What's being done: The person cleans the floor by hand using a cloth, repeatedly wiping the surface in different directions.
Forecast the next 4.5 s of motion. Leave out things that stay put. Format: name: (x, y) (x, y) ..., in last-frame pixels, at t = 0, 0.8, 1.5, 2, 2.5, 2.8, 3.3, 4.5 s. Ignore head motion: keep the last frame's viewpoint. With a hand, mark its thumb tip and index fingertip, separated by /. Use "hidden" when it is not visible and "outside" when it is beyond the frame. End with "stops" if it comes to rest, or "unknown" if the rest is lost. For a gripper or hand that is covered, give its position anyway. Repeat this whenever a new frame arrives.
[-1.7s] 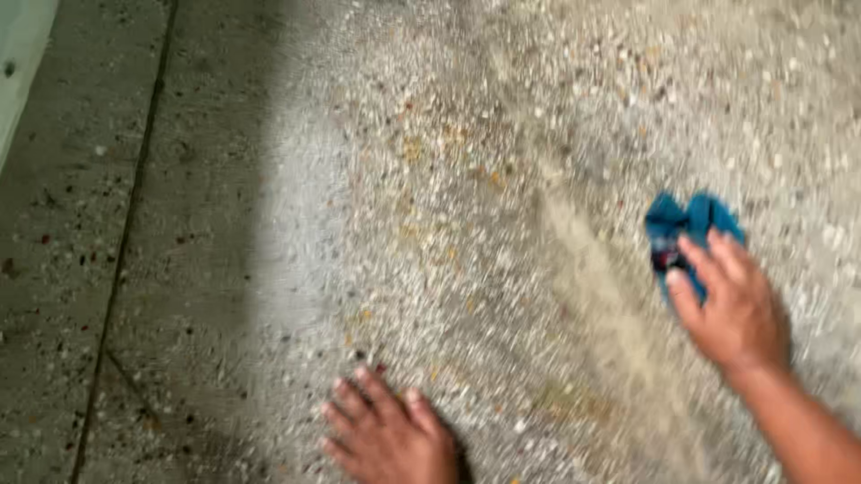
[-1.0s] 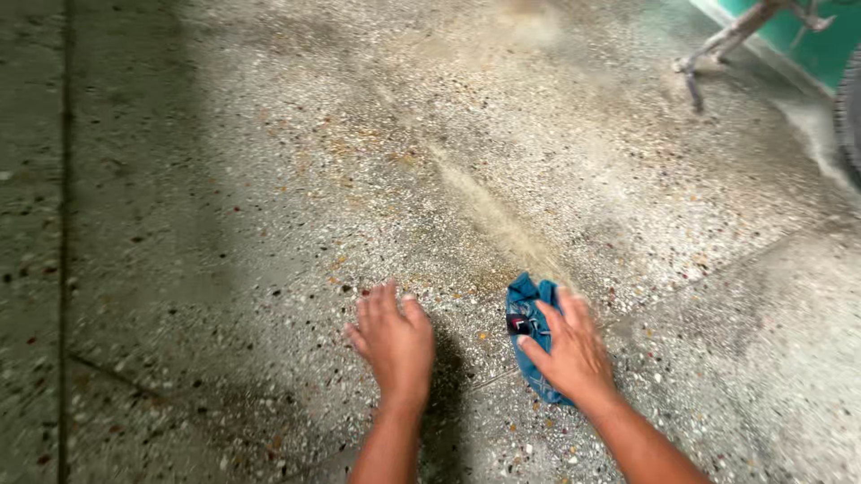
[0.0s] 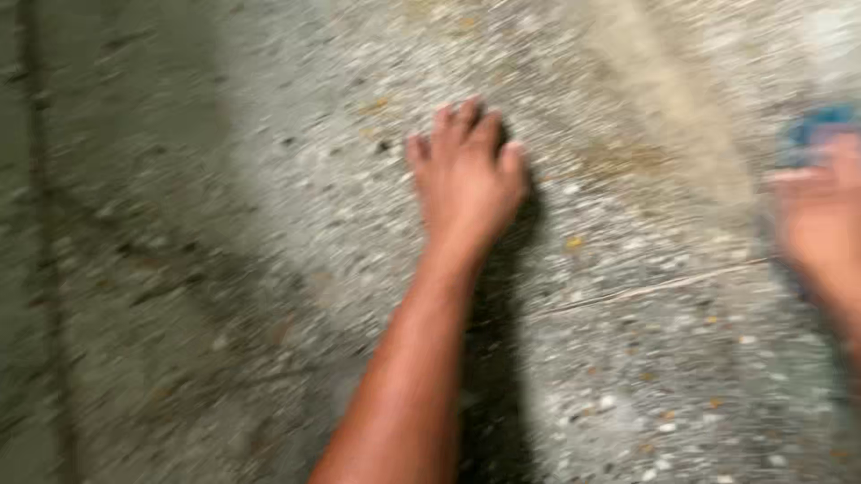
blue cloth: (821, 141) outside outside (608, 29) (641, 128) (669, 50) (551, 119) (716, 166)
left hand: (509, 150)/(491, 120) (512, 138)/(495, 107) (511, 129)/(496, 103) (510, 136)/(487, 103) (516, 134)/(498, 107) (514, 125)/(497, 99) (514, 135)/(494, 110) (596, 159)/(581, 132)
right hand: (754, 202)/(760, 185) outside outside (625, 92)/(623, 73) (627, 169)/(633, 160) (667, 93)/(677, 65) (548, 163)/(544, 117) (718, 219)/(728, 197)

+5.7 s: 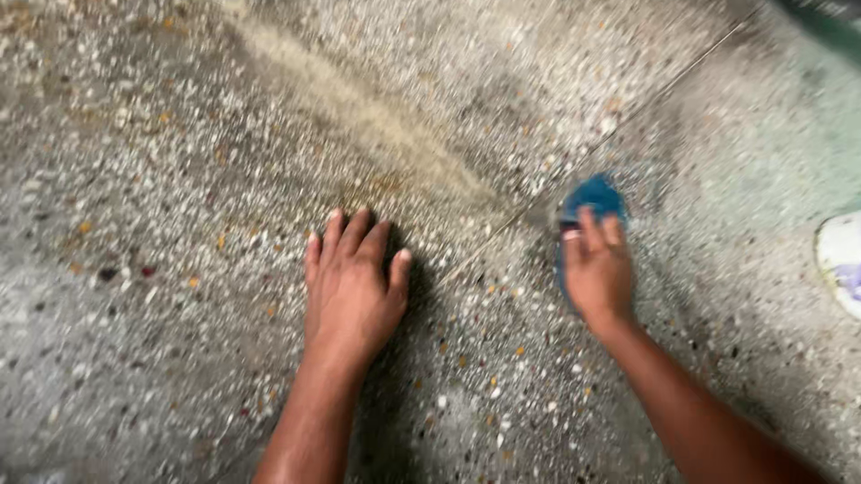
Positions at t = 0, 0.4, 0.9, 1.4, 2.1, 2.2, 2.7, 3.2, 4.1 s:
blue cloth: (591, 219) (461, 320) (541, 251) (659, 254) (470, 297) (586, 219) (621, 221) (574, 191) (416, 283)
left hand: (400, 256)/(377, 224) (404, 262)/(384, 228) (400, 261)/(385, 227) (404, 249)/(393, 219) (400, 249)/(391, 223) (401, 251)/(391, 223) (400, 256)/(389, 226) (397, 246)/(384, 220) (396, 235)/(380, 217)
right hand: (566, 239)/(582, 213) (501, 340)/(491, 320) (550, 297)/(539, 295) (647, 280)/(652, 270) (504, 343)/(490, 322) (590, 261)/(591, 249) (597, 251)/(603, 233) (566, 224)/(573, 212) (424, 329)/(413, 304)

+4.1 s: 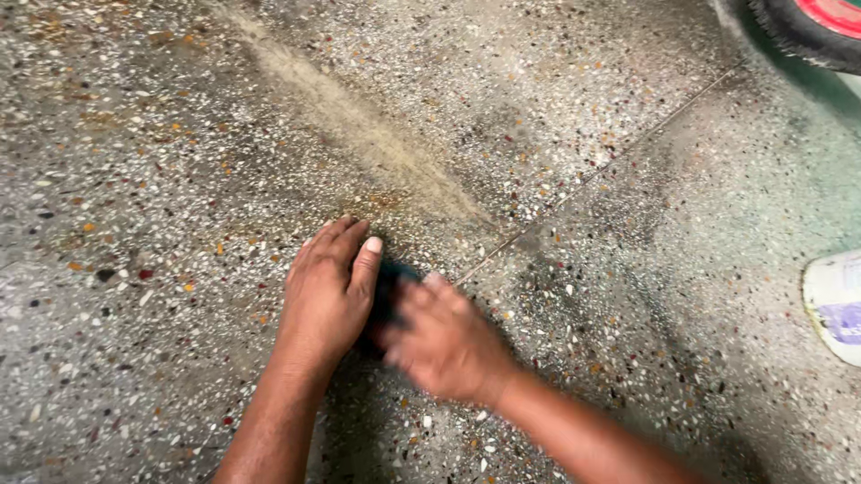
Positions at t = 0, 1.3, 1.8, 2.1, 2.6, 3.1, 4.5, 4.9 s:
blue cloth: (390, 292) (580, 212) (351, 251) (529, 184) (446, 214) (483, 186) (358, 259) (556, 191)
left hand: (372, 243)/(358, 224) (349, 238)/(329, 212) (343, 242)/(324, 217) (338, 239)/(315, 213) (335, 267)/(313, 215) (340, 258)/(312, 214) (321, 250)/(286, 214) (339, 247)/(308, 213)
right hand: (395, 339)/(386, 314) (555, 217)/(569, 202) (356, 313)/(345, 269) (519, 216)/(520, 194) (439, 262)/(436, 227) (481, 216)/(480, 193) (364, 318)/(364, 288) (538, 231)/(550, 218)

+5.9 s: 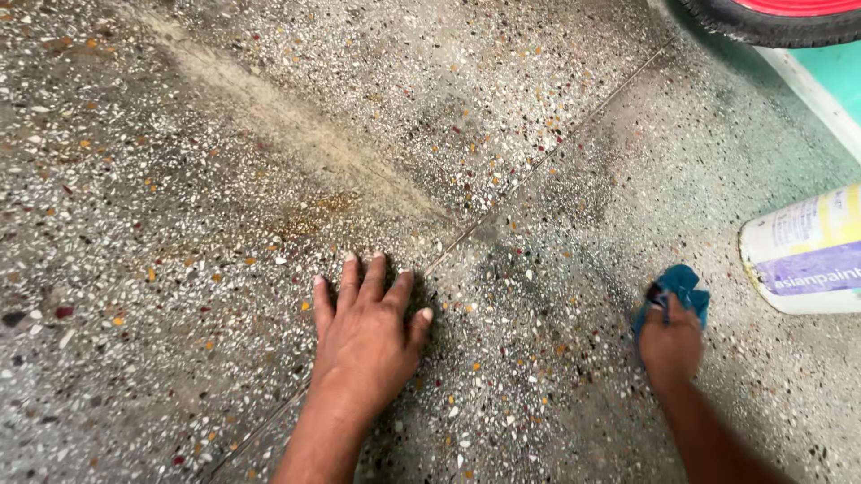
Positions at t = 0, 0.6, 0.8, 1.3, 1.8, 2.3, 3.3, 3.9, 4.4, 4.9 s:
blue cloth: (674, 298) (510, 295) (663, 303) (488, 288) (435, 212) (595, 228) (542, 292) (491, 258) (629, 242) (531, 236)
left hand: (424, 310)/(405, 265) (421, 309)/(402, 265) (425, 308)/(403, 264) (425, 312)/(404, 268) (422, 308)/(397, 261) (407, 284)/(374, 244) (430, 308)/(410, 267) (441, 315)/(424, 268) (436, 320)/(423, 275) (430, 314)/(411, 271)
right hand: (647, 299)/(658, 301) (518, 345)/(515, 335) (639, 313)/(653, 296) (505, 322)/(502, 293) (434, 251)/(433, 221) (574, 241)/(591, 223) (524, 325)/(527, 289) (486, 299)/(481, 265) (612, 260)/(611, 251) (518, 277)/(516, 262)

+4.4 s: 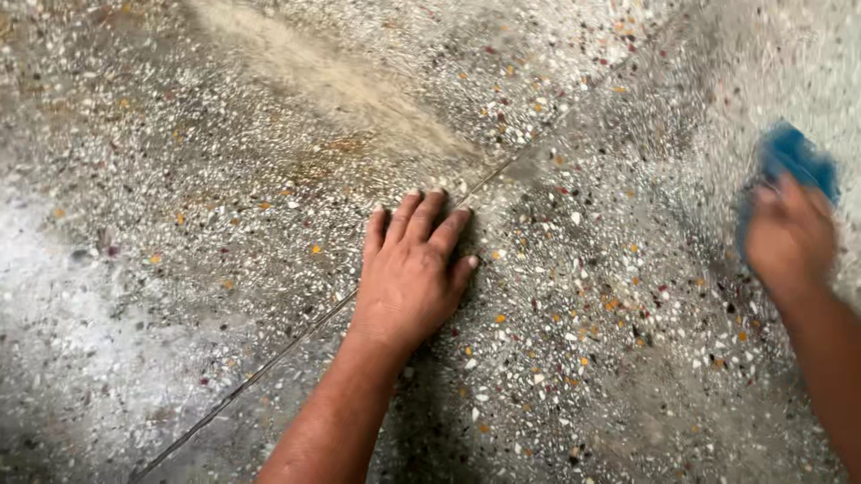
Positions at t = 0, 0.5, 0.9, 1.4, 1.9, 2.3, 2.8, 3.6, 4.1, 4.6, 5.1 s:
blue cloth: (791, 175) (618, 169) (675, 159) (550, 187) (810, 173) (504, 178) (780, 209) (648, 192) (693, 218) (568, 189) (645, 236)
left hand: (470, 260)/(460, 211) (465, 253)/(449, 208) (453, 248)/(430, 196) (451, 223)/(417, 180) (454, 214)/(421, 178) (446, 206)/(423, 174) (443, 216)/(415, 183) (434, 214)/(408, 178) (431, 218)/(407, 179) (427, 209)/(409, 180) (432, 208)/(409, 175)
right hand: (759, 201)/(760, 190) (599, 221)/(598, 203) (658, 212)/(660, 183) (541, 244)/(533, 217) (751, 166)/(753, 166) (502, 242)/(503, 225) (748, 228)/(765, 205) (647, 247)/(647, 238) (657, 256)/(659, 252) (583, 247)/(579, 231) (610, 281)/(614, 273)

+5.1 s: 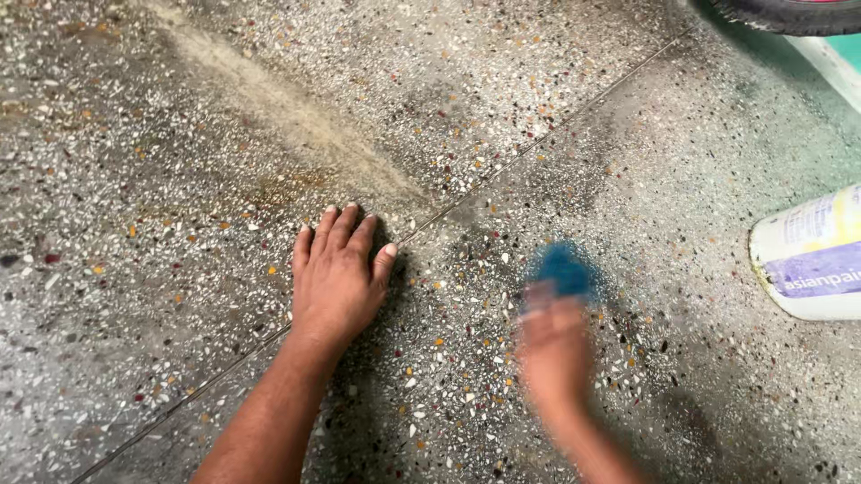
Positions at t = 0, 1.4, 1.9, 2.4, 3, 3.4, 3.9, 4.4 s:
blue cloth: (561, 278) (549, 246) (445, 327) (688, 321) (448, 334) (673, 294) (317, 225) (443, 191)
left hand: (390, 246)/(368, 216) (396, 235)/(377, 211) (406, 243)/(386, 220) (439, 275)/(418, 240) (438, 275)/(423, 241) (409, 258)/(398, 231) (291, 187)/(266, 176) (350, 204)/(326, 182)
right hand: (536, 316)/(538, 310) (552, 285)/(541, 275) (456, 372)/(449, 361) (656, 352)/(661, 335) (438, 382)/(432, 345) (647, 310)/(663, 289) (333, 288)/(329, 276) (412, 224)/(415, 192)

